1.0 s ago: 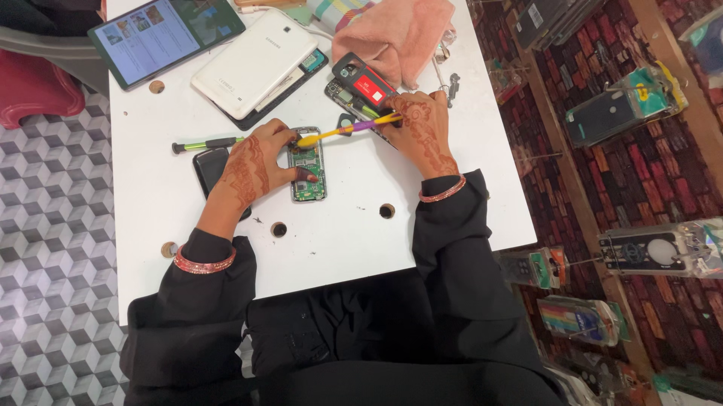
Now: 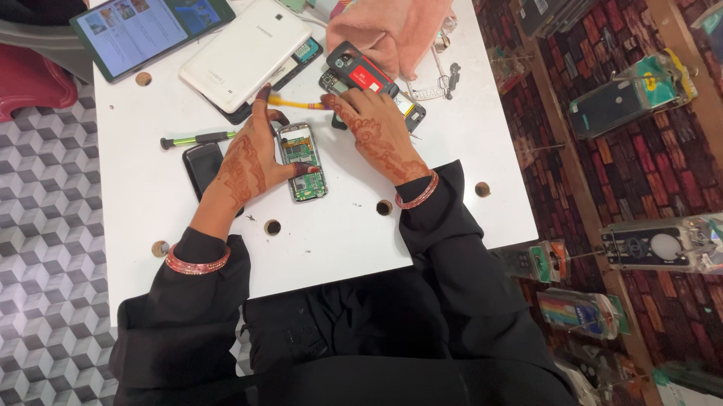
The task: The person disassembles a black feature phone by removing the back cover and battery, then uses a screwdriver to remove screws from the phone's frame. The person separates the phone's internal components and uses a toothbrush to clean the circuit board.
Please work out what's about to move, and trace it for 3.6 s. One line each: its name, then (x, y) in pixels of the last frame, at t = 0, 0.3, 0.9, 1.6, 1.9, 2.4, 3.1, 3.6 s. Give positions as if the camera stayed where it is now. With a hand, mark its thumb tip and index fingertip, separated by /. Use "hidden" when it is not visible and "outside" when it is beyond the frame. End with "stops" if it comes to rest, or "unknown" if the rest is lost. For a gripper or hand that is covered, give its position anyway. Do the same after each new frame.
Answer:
yellow and purple toothbrush: (319, 106) (334, 105) (327, 125) (344, 128) (349, 158) (318, 180) (343, 172) (354, 178)
left hand: (310, 172)/(263, 86) (306, 170)/(254, 95) (300, 167)/(250, 96) (284, 144)/(260, 99) (282, 143)/(269, 120) (281, 145)/(275, 125) (286, 148)/(284, 130) (288, 144)/(277, 129)
right hand: (359, 121)/(327, 97) (370, 109)/(345, 92) (342, 116)/(358, 126) (352, 116)/(367, 121) (356, 139)/(370, 142) (313, 161)/(344, 159) (345, 147)/(356, 148) (334, 144)/(354, 147)

